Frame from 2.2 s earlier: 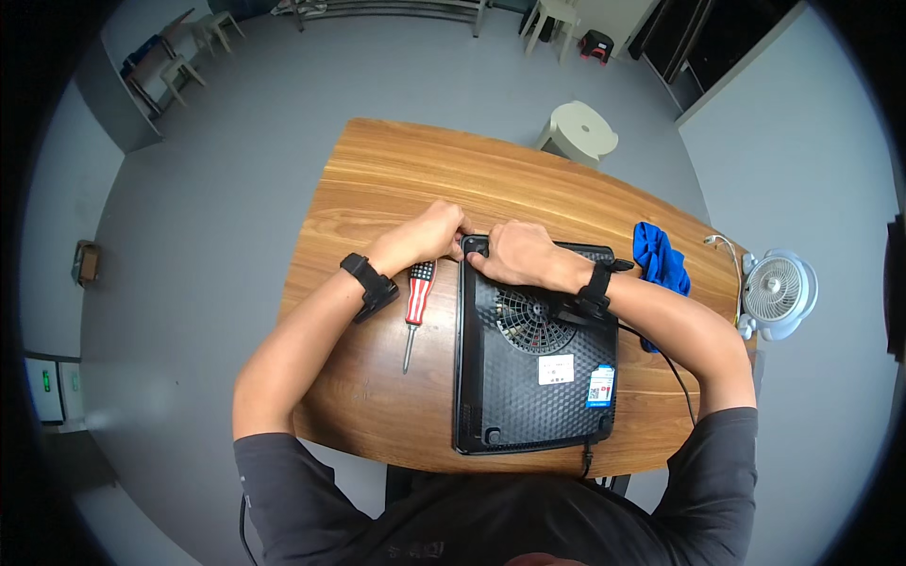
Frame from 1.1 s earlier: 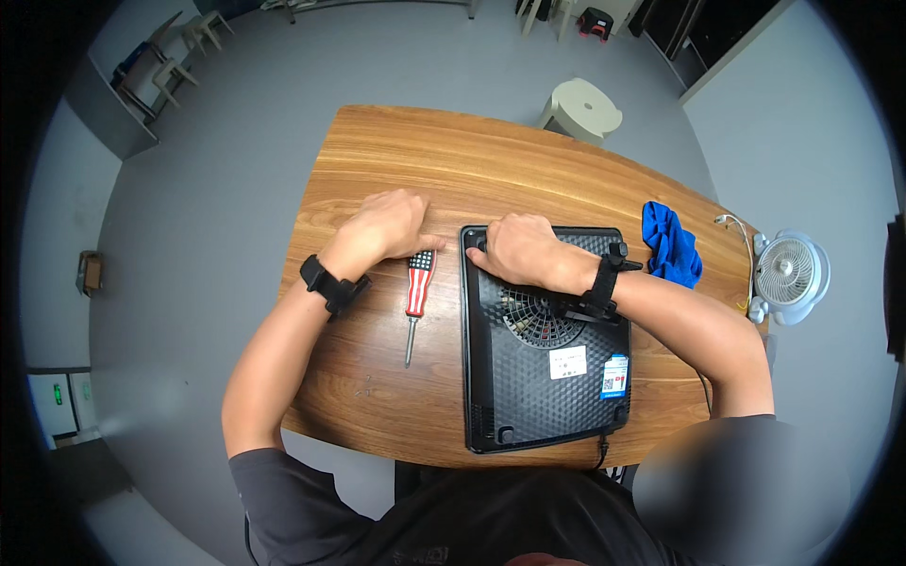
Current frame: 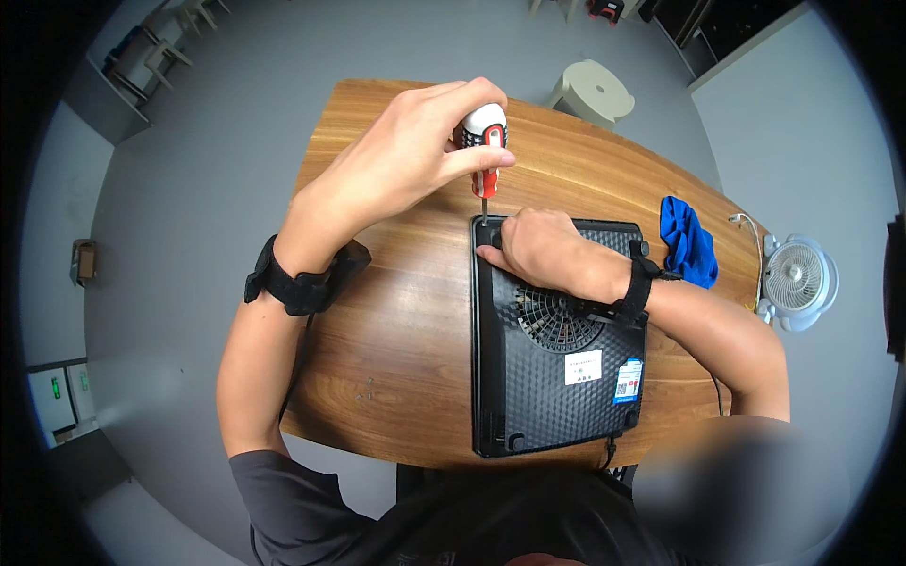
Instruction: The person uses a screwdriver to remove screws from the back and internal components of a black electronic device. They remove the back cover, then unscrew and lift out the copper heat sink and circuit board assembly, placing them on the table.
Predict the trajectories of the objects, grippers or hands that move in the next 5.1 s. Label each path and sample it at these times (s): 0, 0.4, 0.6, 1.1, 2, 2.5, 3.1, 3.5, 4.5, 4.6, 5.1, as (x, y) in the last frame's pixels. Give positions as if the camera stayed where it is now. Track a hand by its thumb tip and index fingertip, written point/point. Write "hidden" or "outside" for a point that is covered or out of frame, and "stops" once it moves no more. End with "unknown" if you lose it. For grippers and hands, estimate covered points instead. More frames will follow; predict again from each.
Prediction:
screwdriver with stars-and-stripes handle: (486, 167) (494, 173) (494, 175) (510, 178) (523, 174) (526, 177) (521, 178) (520, 183) (530, 195) (533, 185) (529, 171)
left hand: (504, 154)/(496, 115) (509, 166)/(505, 122) (512, 170)/(510, 126) (522, 187)/(522, 153) (529, 183)/(518, 159) (544, 190)/(540, 156) (553, 198)/(542, 163) (539, 202)/(529, 176) (542, 218)/(560, 182) (545, 212)/(557, 172) (541, 195)/(554, 149)
right hand: (482, 252)/(520, 251) (477, 250)/(522, 253) (476, 249)/(521, 252) (484, 254)/(514, 249) (483, 251)/(512, 246) (480, 252)/(507, 238) (483, 252)/(508, 244) (481, 251)/(503, 238) (483, 251)/(499, 233) (485, 256)/(504, 239) (483, 254)/(514, 245)

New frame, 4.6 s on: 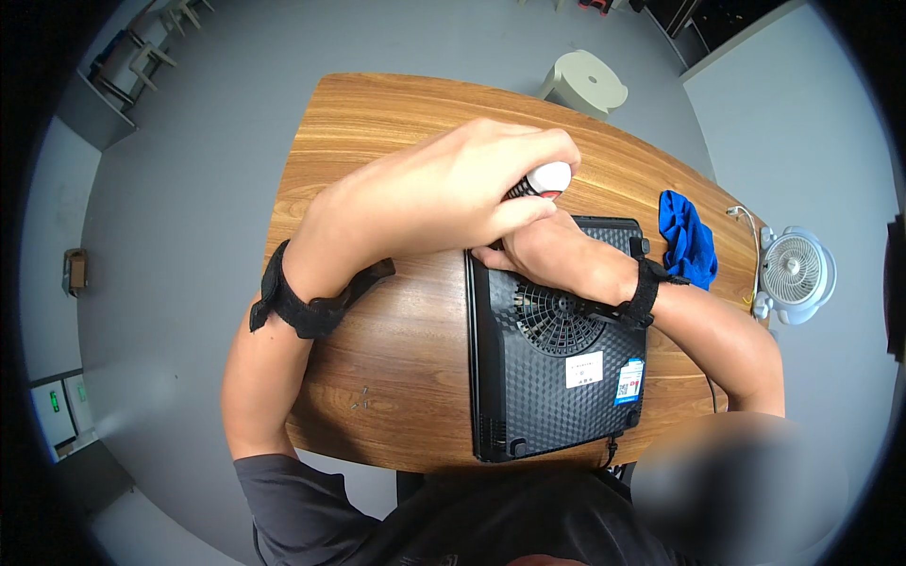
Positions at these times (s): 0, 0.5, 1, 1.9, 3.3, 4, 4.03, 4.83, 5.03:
screwdriver with stars-and-stripes handle: (535, 187) (529, 171) (537, 180) (509, 195) (518, 194) (509, 193) (509, 198) (520, 199) (521, 196)
left hand: (547, 215)/(559, 172) (542, 196)/(554, 146) (551, 206)/(529, 152) (460, 161)/(461, 173) (471, 191)/(480, 207) (475, 188)/(479, 201) stops
right hand: (480, 257)/(499, 238) (479, 254)/(510, 244) (470, 260)/(491, 219) (511, 221)/(513, 168) (528, 223)/(513, 183) (509, 225)/(508, 171) (510, 225)/(508, 175) (519, 221)/(519, 192) (525, 218)/(517, 191)

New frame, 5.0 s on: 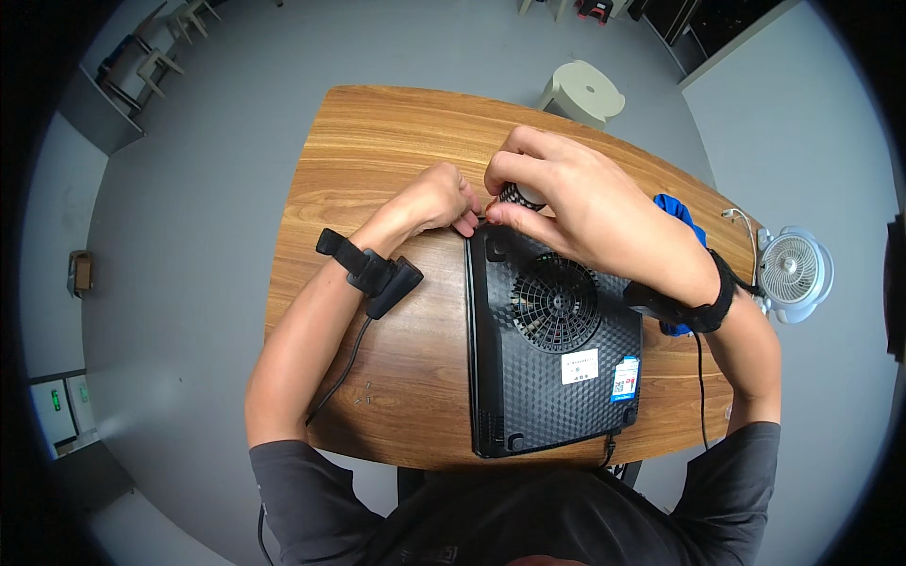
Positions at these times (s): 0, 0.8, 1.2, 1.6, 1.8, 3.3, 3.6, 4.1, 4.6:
screwdriver with stars-and-stripes handle: (512, 198) (507, 192) (509, 194) (526, 193) (531, 197) (431, 416) (404, 460) (394, 478) (473, 513)
small metal screw: hidden hidden hidden hidden hidden (409, 320) (390, 321) (362, 365) (360, 363)
left hand: (469, 195)/(474, 207) (466, 202)/(474, 211) (469, 199)/(476, 212) (467, 200)/(477, 213) (463, 200)/(476, 213) (393, 270)/(407, 278) (383, 327)/(391, 313) (361, 359)/(354, 356) (354, 369)/(350, 363)
right hand: (516, 218)/(509, 193) (514, 206)/(508, 175) (505, 209)/(499, 178) (505, 213)/(507, 179) (507, 208)/(510, 178) (431, 313)/(416, 279) (404, 339)/(393, 306) (386, 354)/(373, 323) (442, 367)/(434, 338)

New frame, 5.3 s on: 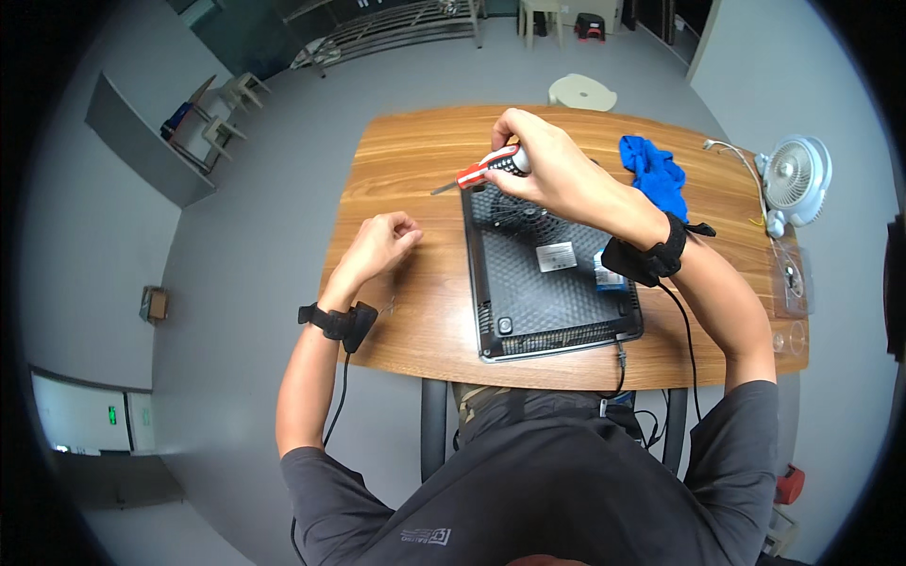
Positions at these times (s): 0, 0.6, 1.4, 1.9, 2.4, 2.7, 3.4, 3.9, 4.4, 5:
screwdriver with stars-and-stripes handle: (484, 170) (672, 158) (665, 210) (677, 219) stops
black cooktop base housing with copper coil: (549, 258) (549, 258) (549, 258) (549, 258) (549, 258) (545, 250) (560, 243) (593, 240) (590, 246) (597, 233)
left hand: (417, 234)/(414, 228) (593, 174)/(588, 157) (487, 187)/(460, 181) (486, 178)/(462, 177) (485, 168)/(466, 169) (485, 167)/(469, 167) (484, 157)/(471, 161) (518, 151)/(504, 156) (524, 162)/(513, 168) (470, 219)/(455, 217)
right hand: (491, 178)/(503, 146) (598, 200)/(606, 179) (633, 246)/(649, 242) (637, 241)/(655, 244) (619, 230)/(633, 232) (608, 230)/(621, 233) (615, 210)/(619, 215) (668, 200)/(661, 214) (662, 192)/(646, 208) (653, 175)/(631, 190)

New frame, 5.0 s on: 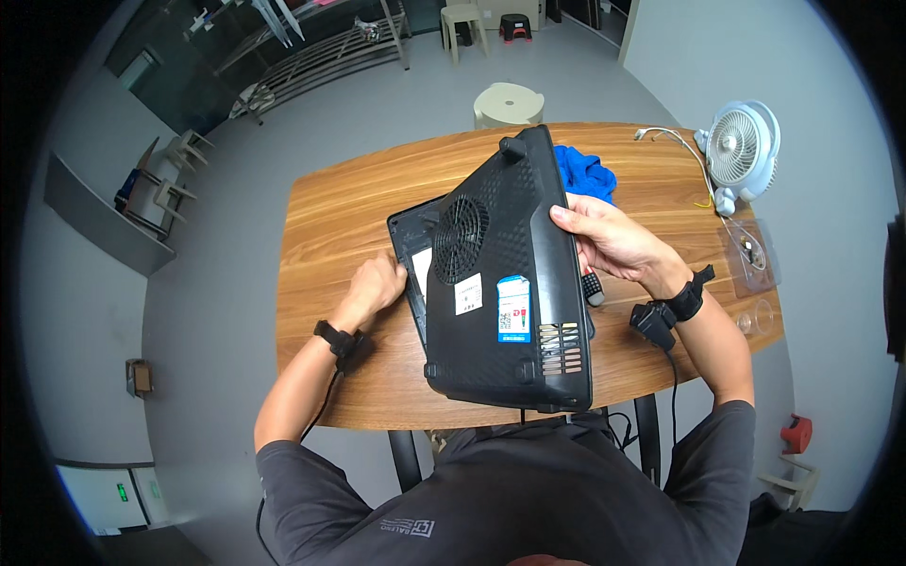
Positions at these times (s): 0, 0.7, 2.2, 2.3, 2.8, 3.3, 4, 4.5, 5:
black cooktop base housing with copper coil: (505, 277) (508, 281) (457, 258) (455, 260) (448, 267) (443, 275) (460, 276) stops
black-framed cooktop top panel: (422, 277) (441, 282) (448, 293) (448, 293) (448, 293) (448, 293) hidden hidden hidden
left hand: (400, 266)/(387, 266) (405, 264)/(396, 256) (416, 214)/(433, 213) (411, 218)/(424, 218) (375, 222)/(391, 243) (370, 258)/(382, 268) (380, 276)/(386, 277) (381, 277)/(376, 271) (384, 286)/(374, 277)
right hand: (559, 202)/(538, 222) (555, 188)/(533, 213) (424, 176)/(433, 194) (412, 182)/(425, 198) (487, 184)/(496, 198) (520, 258)/(540, 267) (535, 256)/(549, 269) (528, 259)/(541, 279) (525, 236)/(545, 264)

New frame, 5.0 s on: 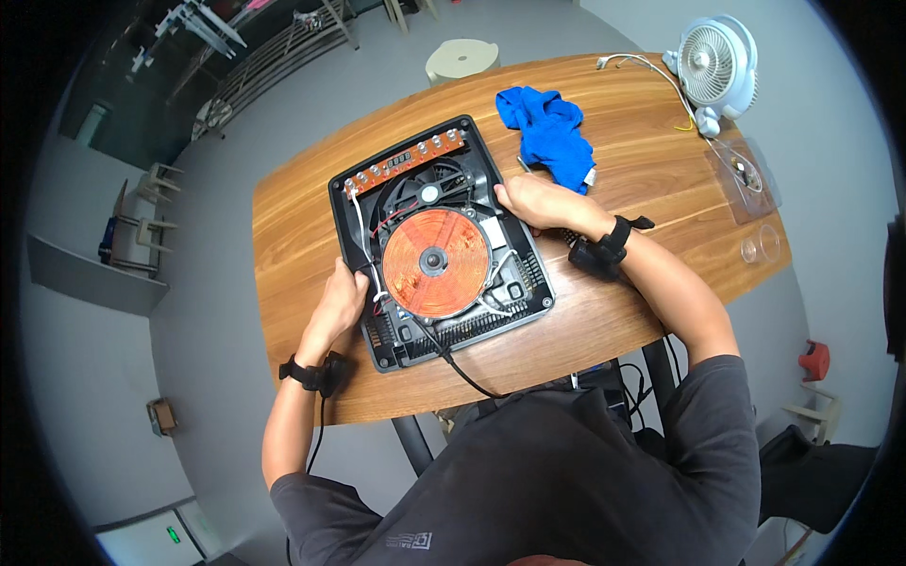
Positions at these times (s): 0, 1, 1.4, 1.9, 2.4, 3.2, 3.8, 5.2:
screwdriver with stars-and-stripes handle: (542, 197) (542, 197) (542, 197) (542, 197) (547, 203) (554, 173) (450, 160) (424, 156)
left hand: (358, 272)/(347, 264) (363, 273)/(348, 269) (364, 281)/(345, 272) (366, 280)/(348, 272) (364, 278)/(350, 275) (354, 250)/(340, 257) (459, 215)/(461, 195) (465, 209)/(453, 204)
right hand: (492, 189)/(520, 216) (497, 189)/(523, 210) (497, 194)/(521, 207) (501, 193)/(529, 202) (548, 218)/(564, 195) (578, 195)/(580, 164) (457, 184)/(468, 152) (443, 184)/(450, 144)

